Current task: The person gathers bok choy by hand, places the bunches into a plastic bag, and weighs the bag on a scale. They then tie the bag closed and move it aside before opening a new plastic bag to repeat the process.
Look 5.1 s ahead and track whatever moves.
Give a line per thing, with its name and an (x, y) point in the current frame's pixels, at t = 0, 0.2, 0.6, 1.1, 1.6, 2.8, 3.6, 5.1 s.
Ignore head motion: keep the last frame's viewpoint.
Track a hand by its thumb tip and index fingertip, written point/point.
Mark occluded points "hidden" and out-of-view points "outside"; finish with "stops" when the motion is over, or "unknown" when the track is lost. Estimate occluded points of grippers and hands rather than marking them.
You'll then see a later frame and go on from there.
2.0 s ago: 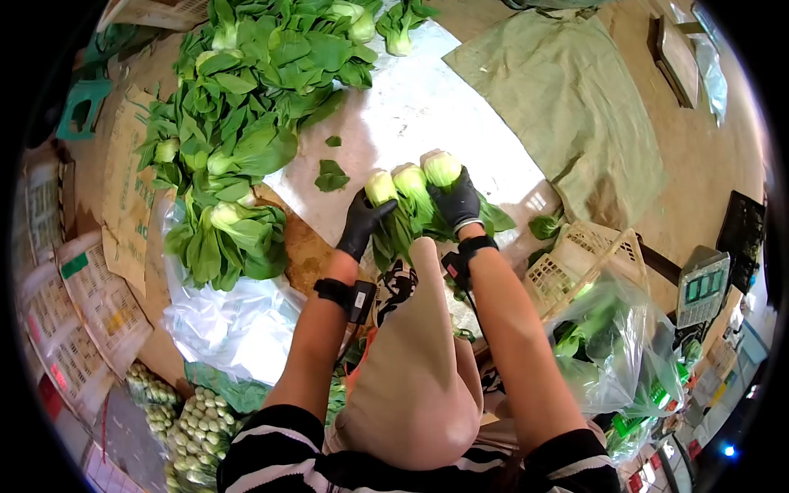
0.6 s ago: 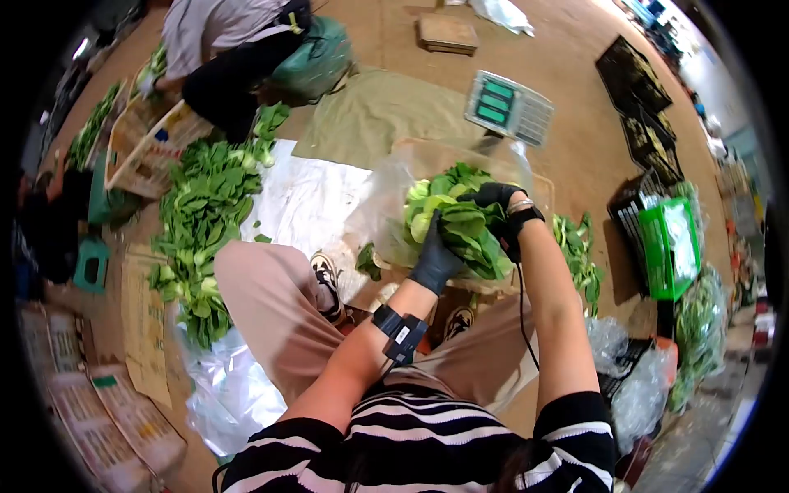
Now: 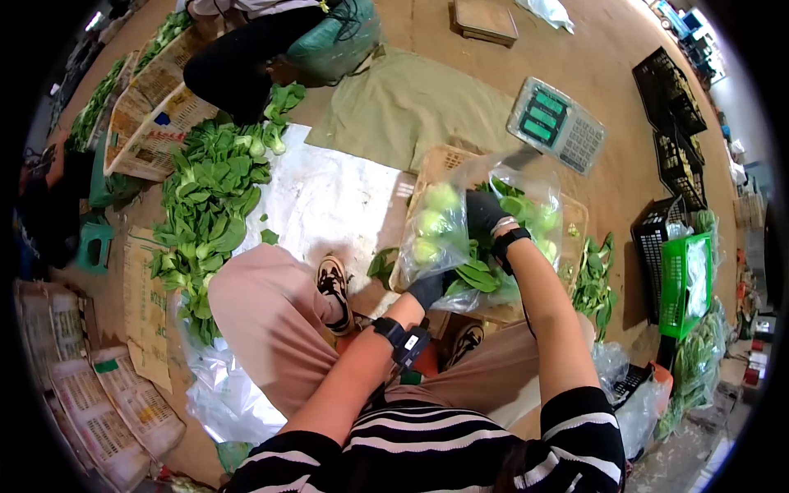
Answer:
clear plastic bag of bok choy: (481, 232) (481, 232) (481, 232) (521, 257) (505, 249) (501, 247) (517, 236) (517, 236)
bunch of bok choy: (450, 240) (450, 230) (456, 241) (461, 240) (470, 235) hidden hidden hidden
bunch of bok choy: hidden hidden hidden hidden hidden hidden (236, 271) (323, 213)
left hand: (438, 243)/(459, 246) (440, 243)/(461, 250) (453, 263)/(426, 212) (462, 166)/(473, 175) (460, 166)/(474, 171) (447, 208)/(435, 189) (236, 260)/(219, 264) (211, 231)/(207, 228)
right hand: (464, 208)/(461, 199) (462, 216)/(458, 193) (454, 259)/(456, 196) (459, 246)/(460, 196) (487, 203)/(499, 182) (633, 236)/(636, 219) (310, 240)/(308, 237) (333, 224)/(332, 208)

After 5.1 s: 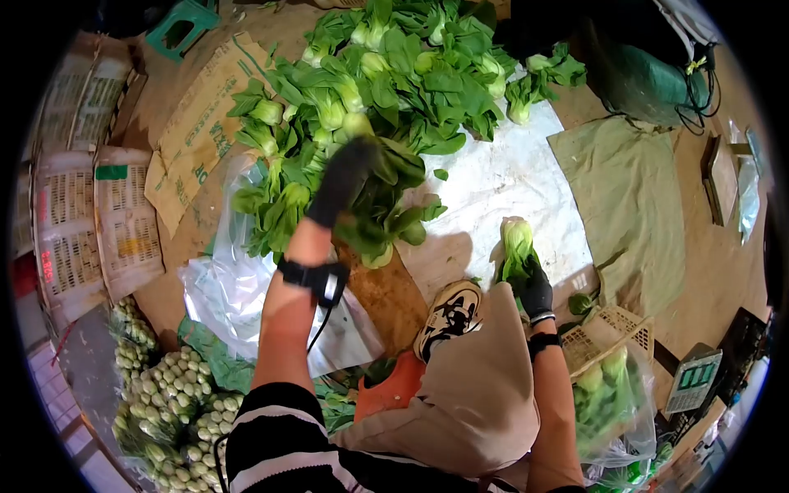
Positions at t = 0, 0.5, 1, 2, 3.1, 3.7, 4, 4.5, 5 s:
clear plastic bag of bok choy: (613, 407) (613, 407) (613, 407) (613, 407) (613, 407) (613, 407) (613, 407) (613, 407) (607, 471)
bunch of bok choy: (517, 249) (525, 250) (513, 253) (499, 261) (653, 385) (611, 456) (601, 426) (609, 428) (600, 409)
left hand: (382, 161)/(373, 142) (459, 206)/(446, 178) (403, 172)/(400, 169) (482, 232)/(477, 210) (641, 439)/(695, 337) (623, 474)/(633, 463) (615, 427)/(639, 418) (592, 445)/(623, 429) (586, 429)/(607, 417)
right hand: (518, 274)/(529, 254) (516, 251)/(548, 229) (505, 258)/(550, 232) (524, 251)/(554, 233) unknown

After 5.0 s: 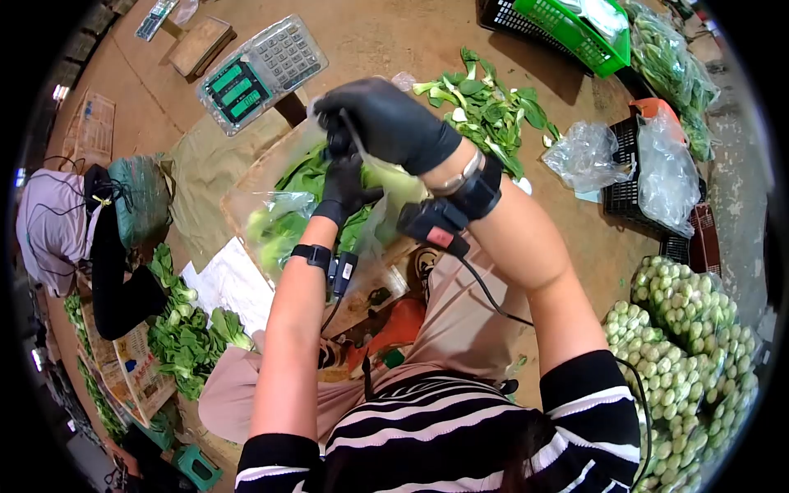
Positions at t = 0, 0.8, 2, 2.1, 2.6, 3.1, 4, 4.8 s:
clear plastic bag of bok choy: (327, 203) (317, 229) (326, 204) (314, 220) (291, 242) (318, 206) stops
bunch of bok choy: hidden hidden hidden hidden hidden hidden (249, 385) (239, 323)
left hand: (378, 185)/(367, 151) (248, 309)/(212, 283) (267, 409)/(263, 401) (269, 407)/(264, 399) (254, 340)/(203, 317) (245, 294)/(224, 274) (259, 380)/(252, 385) (218, 346)/(229, 340)
right hand: (332, 117)/(320, 105) (345, 71)/(327, 94) (340, 255)/(333, 248) (326, 275)/(316, 266) (265, 316)/(254, 309) (323, 265)/(319, 258) (239, 281)/(232, 257) (248, 331)/(234, 318)

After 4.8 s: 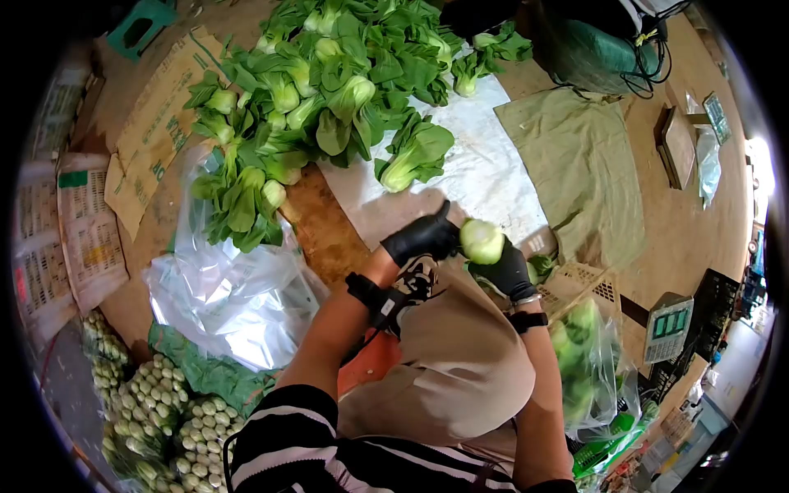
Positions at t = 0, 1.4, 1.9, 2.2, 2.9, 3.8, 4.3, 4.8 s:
bunch of bok choy: (481, 244) (464, 215) (453, 216) (452, 218) (709, 439) (571, 377) (557, 346) (565, 358)
left hand: (455, 203)/(460, 223) (367, 110)/(349, 79) (438, 221)/(435, 206) (426, 204)/(440, 207) unknown
right hand: (472, 262)/(485, 231) (480, 224)/(501, 195) (473, 210)/(491, 183) (465, 210)/(491, 188) unknown

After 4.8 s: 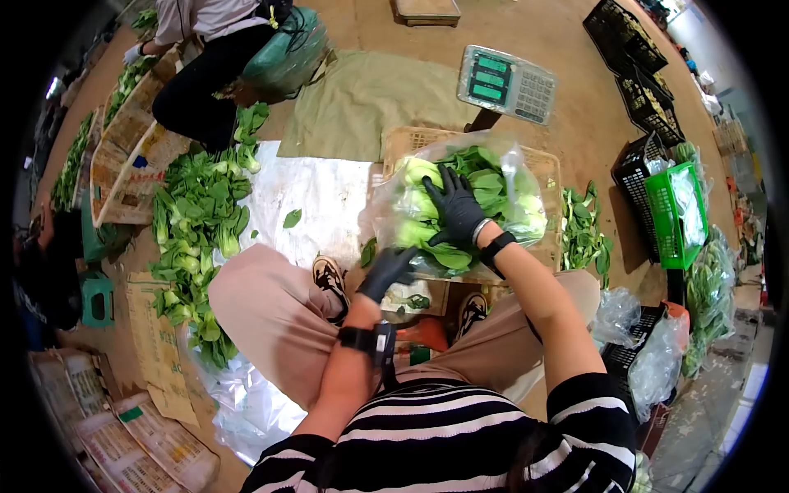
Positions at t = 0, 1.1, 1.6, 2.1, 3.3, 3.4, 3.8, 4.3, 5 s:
clear plastic bag of bok choy: (462, 207) (482, 211) (473, 211) (476, 230) (511, 212) (497, 208) (484, 208) (459, 191) (459, 191)
bunch of bok choy: hidden hidden hidden hidden hidden hidden hidden (205, 256) (231, 231)
left hand: (404, 240)/(403, 241) (384, 149)/(403, 157) (372, 149)/(390, 148) (342, 206)/(364, 180) (543, 196)/(542, 190) (541, 210)/(542, 190) (528, 213)/(530, 182) (214, 331)/(208, 326) (236, 241)/(217, 243)
right hand: (434, 233)/(426, 175) (436, 219)/(419, 177) (395, 180)/(399, 174) (680, 259)/(692, 255) (595, 188)/(588, 183) (591, 188)/(591, 178) (601, 157)/(581, 157) (552, 161)/(566, 137) (305, 194)/(308, 192)

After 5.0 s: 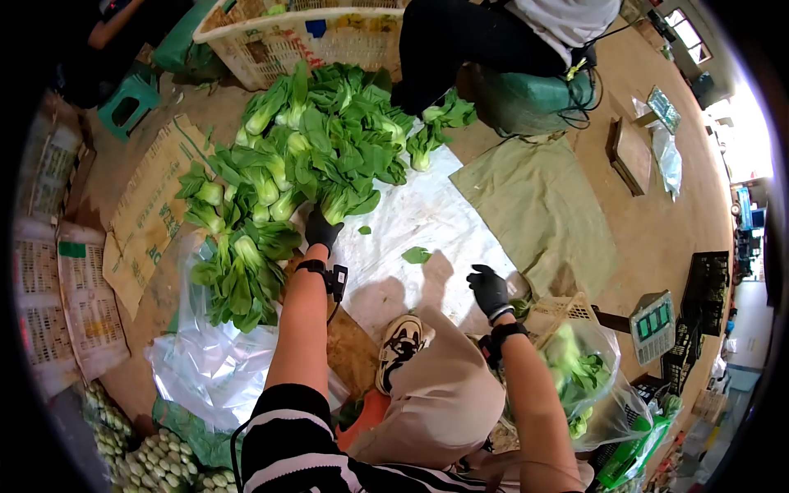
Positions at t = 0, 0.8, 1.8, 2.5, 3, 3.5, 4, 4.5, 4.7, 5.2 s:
bunch of bok choy: (343, 201) (446, 295) (454, 307) (455, 301) (454, 300) (448, 300) (445, 299) (444, 303) (446, 298) (448, 296)
single bok choy head: hidden hidden (385, 253) (385, 253) (385, 253) (393, 257) (403, 257) (427, 250) (427, 250) (432, 276)
left hand: (340, 218)/(317, 198) (373, 98)/(343, 76) (367, 258)/(351, 243) (409, 281)/(412, 262) (448, 296)/(439, 283) (393, 252)/(370, 227) (385, 270)/(383, 239) (371, 267)/(351, 248) (398, 232)/(379, 211) (405, 286)/(393, 274)
right hand: (473, 272)/(473, 267) (430, 295)/(457, 268) (438, 308)/(475, 288) (444, 296)/(479, 277) (451, 284)/(488, 269) (447, 289)/(486, 271) stops

